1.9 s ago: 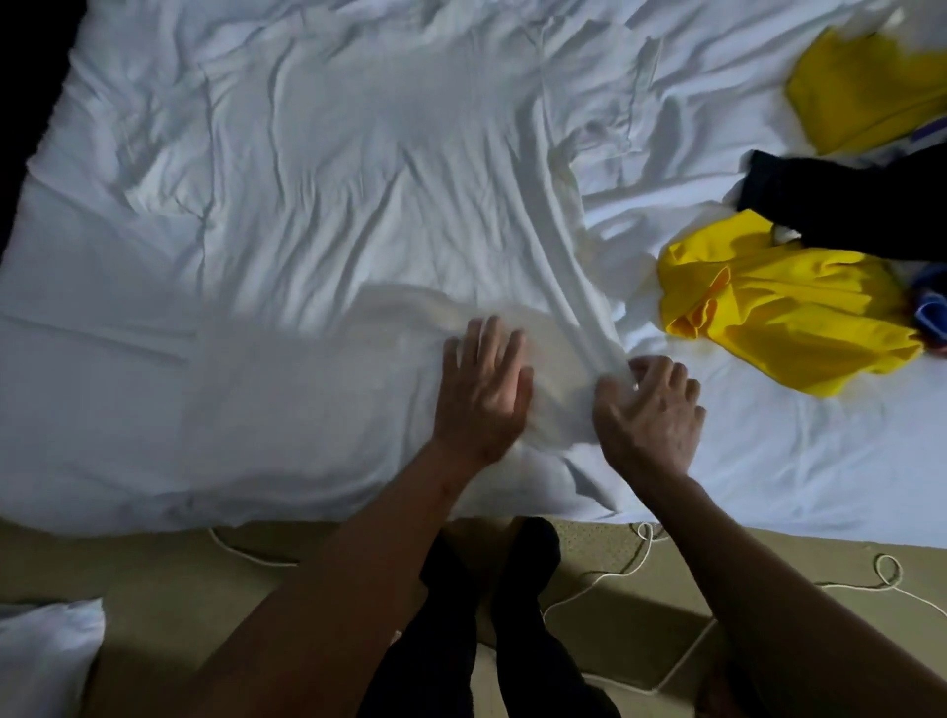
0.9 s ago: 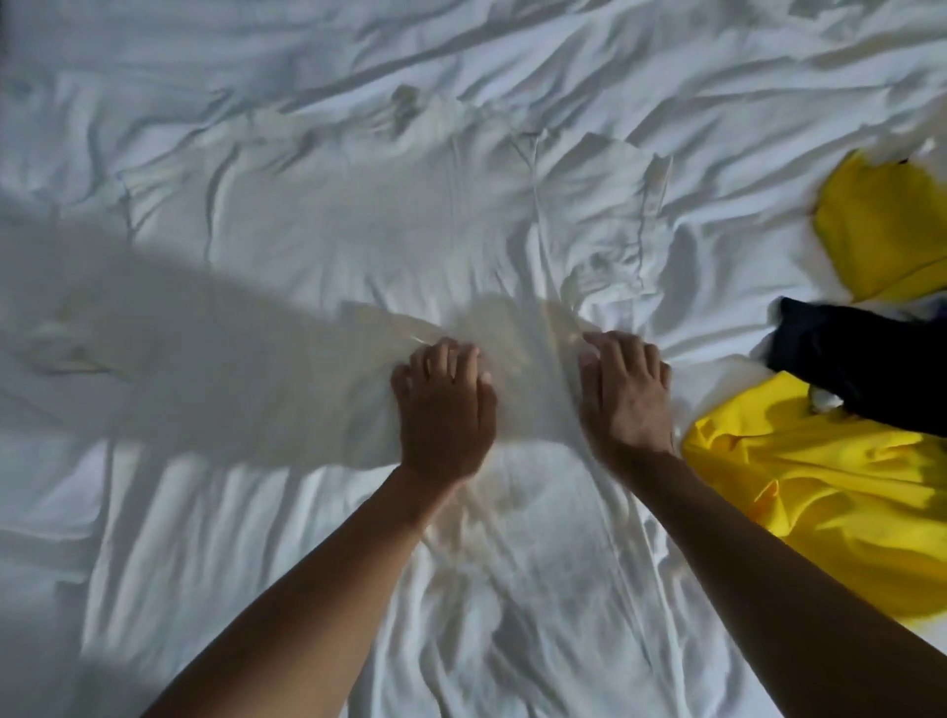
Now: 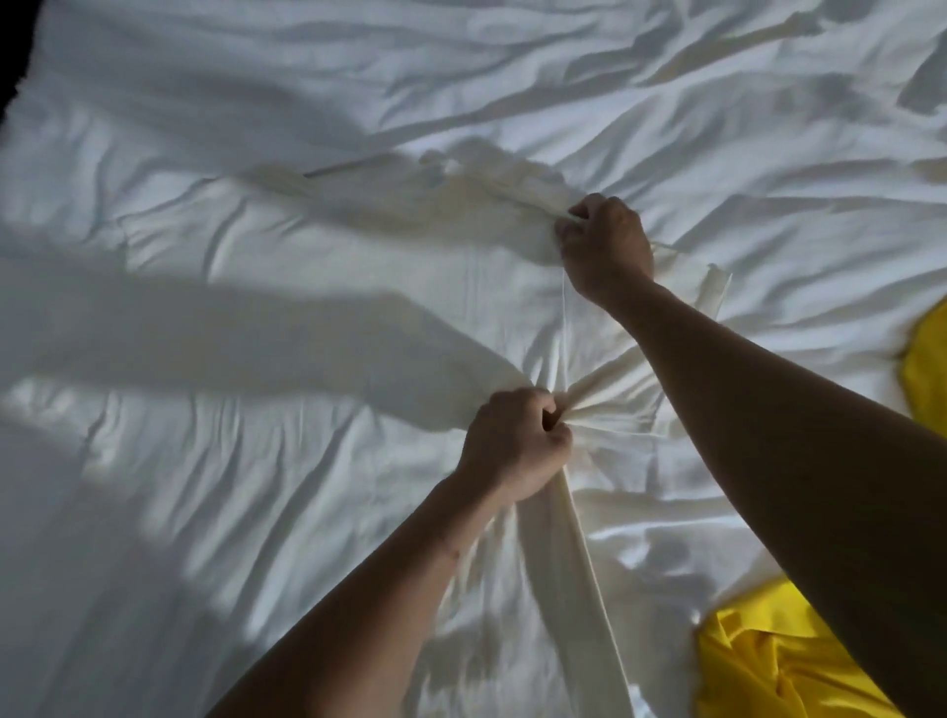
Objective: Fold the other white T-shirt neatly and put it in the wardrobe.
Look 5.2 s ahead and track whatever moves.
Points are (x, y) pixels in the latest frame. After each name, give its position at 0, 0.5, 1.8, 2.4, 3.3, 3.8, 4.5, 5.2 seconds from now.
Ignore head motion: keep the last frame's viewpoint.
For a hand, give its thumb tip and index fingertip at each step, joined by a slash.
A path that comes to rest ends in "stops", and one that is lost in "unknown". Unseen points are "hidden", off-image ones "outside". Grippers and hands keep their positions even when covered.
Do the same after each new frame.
white T-shirt with football player print: (326, 466) (263, 487) (247, 525) (217, 599) (209, 648) (224, 630) (268, 548) (268, 548)
left hand: (559, 425)/(550, 438) (418, 428)/(416, 438) (403, 463)/(395, 454) outside outside outside outside (183, 548)/(180, 515)
right hand: (569, 214)/(570, 217) (450, 195)/(452, 210) outside outside outside outside outside (293, 571)/(326, 486)

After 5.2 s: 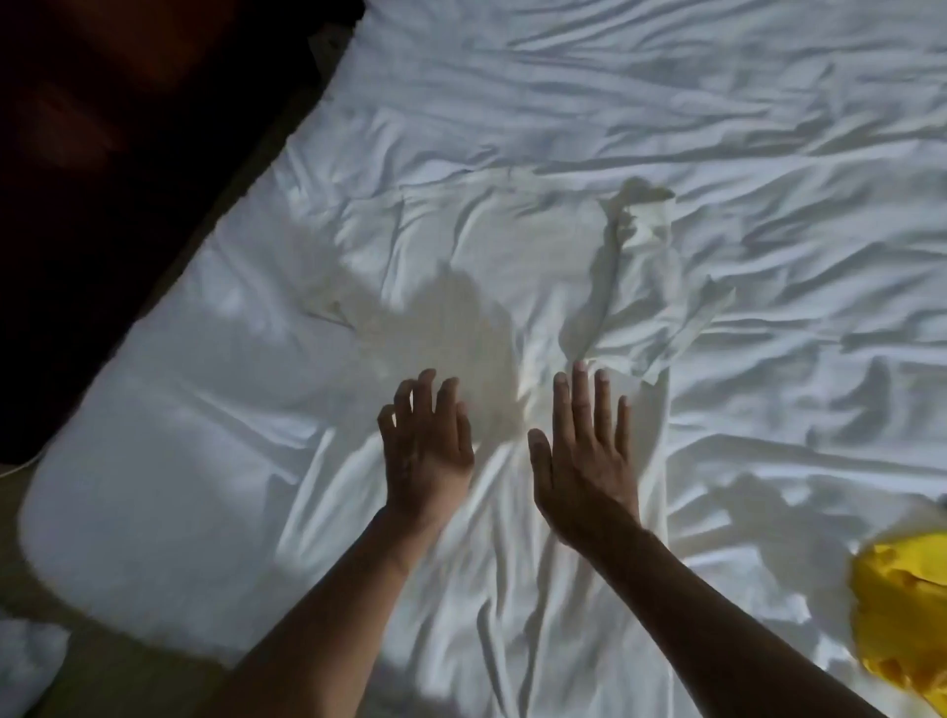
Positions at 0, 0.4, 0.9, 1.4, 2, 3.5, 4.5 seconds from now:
white T-shirt with football player print: (496, 452) (496, 452) (492, 349) (492, 347) (538, 400) (512, 434) (511, 439)
left hand: (453, 406)/(447, 385) (393, 337)/(358, 334) (388, 322)/(373, 312) (392, 319)/(377, 302) (470, 379)/(466, 342) (345, 651)/(342, 661) (347, 670)/(340, 676)
right hand: (541, 433)/(568, 380) (440, 301)/(463, 263) (401, 201)/(411, 172) (423, 180)/(428, 188) (498, 266)/(508, 260) (390, 655)/(394, 651) outside

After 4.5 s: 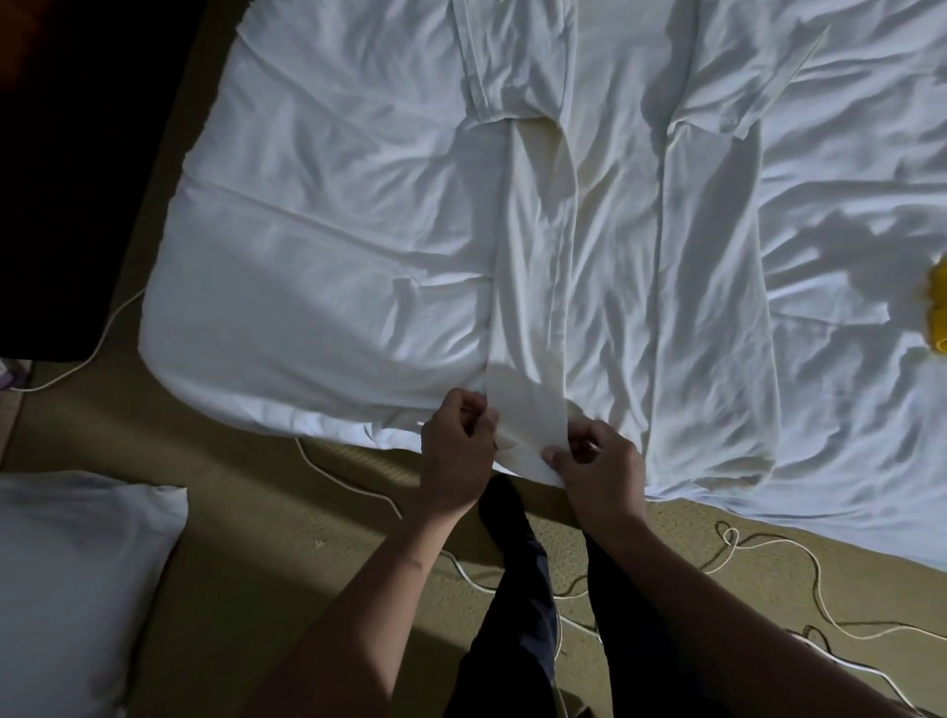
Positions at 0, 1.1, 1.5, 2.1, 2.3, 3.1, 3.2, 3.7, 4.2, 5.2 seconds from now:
white T-shirt with football player print: (624, 185) (627, 187) (632, 182) (632, 182) (634, 167) (633, 111) (633, 114) (640, 126) stops
left hand: (491, 412)/(489, 412) (499, 393)/(494, 372) (493, 351)/(495, 325) (497, 148)/(501, 113) (507, 114)/(508, 112) outside outside outside/(552, 11) outside outside
right hand: (546, 452)/(556, 436) (568, 417)/(577, 376) (560, 388)/(589, 336) (563, 140)/(574, 86) (566, 132)/(563, 105) (542, 73)/(540, 105) (547, 70)/(544, 96) (622, 82)/(638, 98) (578, 116)/(587, 83) (749, 8)/(741, 5)

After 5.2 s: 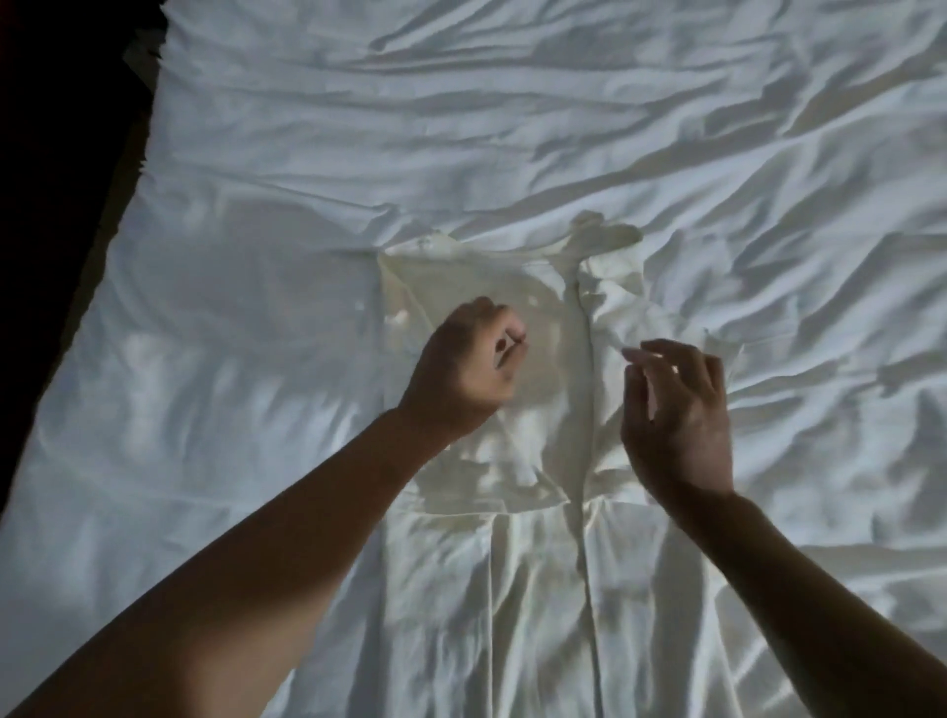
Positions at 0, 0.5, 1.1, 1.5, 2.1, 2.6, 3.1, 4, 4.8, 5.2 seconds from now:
white T-shirt with football player print: (547, 540) (545, 540) (561, 554) (538, 547) (539, 552) (546, 564) (546, 564) (546, 564) (546, 582) (538, 500)
left hand: (514, 341)/(508, 340) (727, 480)/(652, 431) (550, 445)/(567, 407) (527, 515)/(528, 503) (622, 461)/(595, 396) (601, 458)/(580, 396) (575, 589)/(543, 521) outside outside (457, 582)/(444, 576)
right hand: (646, 370)/(635, 355) (702, 325)/(704, 349) (686, 328)/(682, 334) (656, 453)/(656, 456) (630, 254)/(634, 283) (645, 317)/(646, 274) (602, 606)/(620, 534) outside outside (669, 591)/(656, 568)

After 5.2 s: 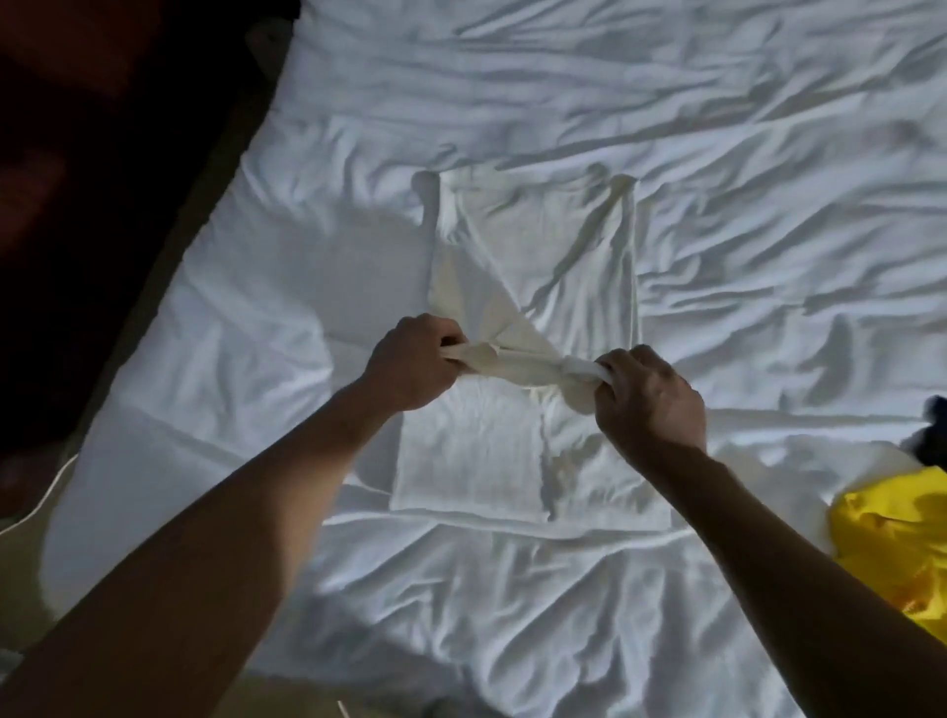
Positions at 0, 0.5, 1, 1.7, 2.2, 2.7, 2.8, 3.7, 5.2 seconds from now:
white T-shirt with football player print: (533, 355) (535, 324) (535, 309) (537, 302) (536, 298) (536, 298) (536, 298) (531, 268) (348, 264)
left hand: (469, 368)/(461, 363) (466, 234)/(458, 229) (449, 213)/(445, 185) (453, 186)/(442, 181) (505, 256)/(497, 224) (500, 324)/(484, 283) (502, 313)/(485, 278) (593, 230)/(583, 230) (258, 265)/(262, 290)
right hand: (611, 383)/(605, 371) (610, 231)/(594, 221) (613, 221)/(620, 184) (631, 181)/(634, 178) (549, 283)/(562, 247) (576, 356)/(597, 319) (601, 358)/(633, 323) (574, 299)/(579, 316) (390, 280)/(410, 323)

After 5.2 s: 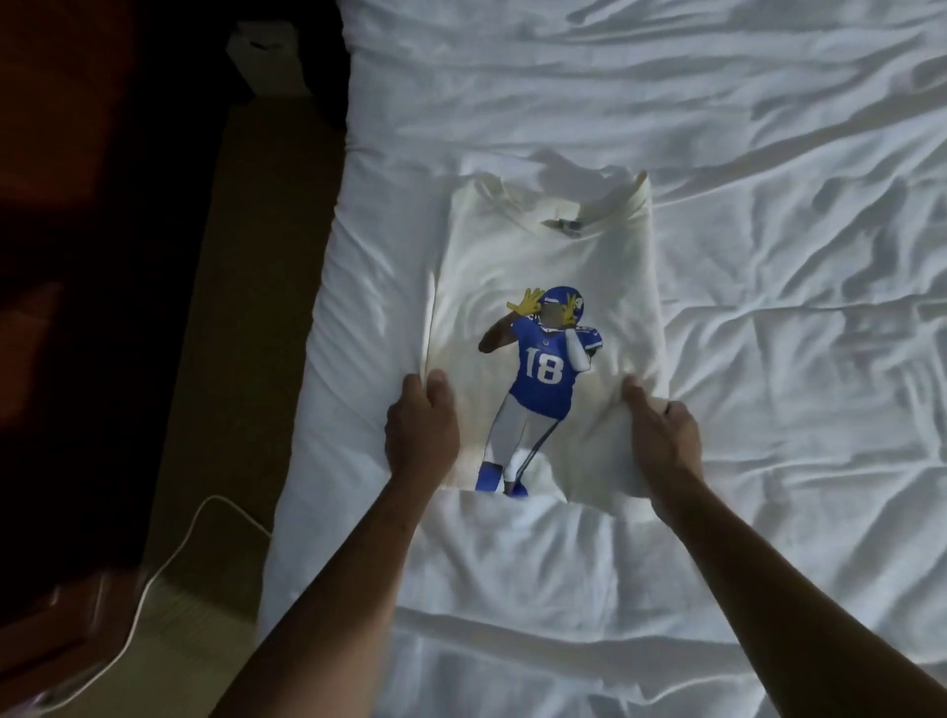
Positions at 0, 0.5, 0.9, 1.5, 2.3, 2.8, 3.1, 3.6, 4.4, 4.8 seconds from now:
white T-shirt with football player print: (543, 348) (535, 442) (535, 444) (532, 441) (535, 435) (535, 436) (533, 446) (575, 331) hidden hidden
left hand: (433, 369)/(438, 398) (405, 452)/(414, 489) (457, 295)/(423, 337) (428, 294)/(411, 294) (497, 487)/(480, 431) (428, 376)/(402, 390) (443, 327)/(433, 329) (374, 218)/(392, 218) unknown
right hand: (632, 369)/(635, 408) (653, 447)/(636, 466) (643, 319)/(613, 350) (632, 290)/(651, 273) (537, 497)/(553, 436) (621, 382)/(671, 364) (621, 321)/(627, 338) (809, 206)/(794, 224) unknown

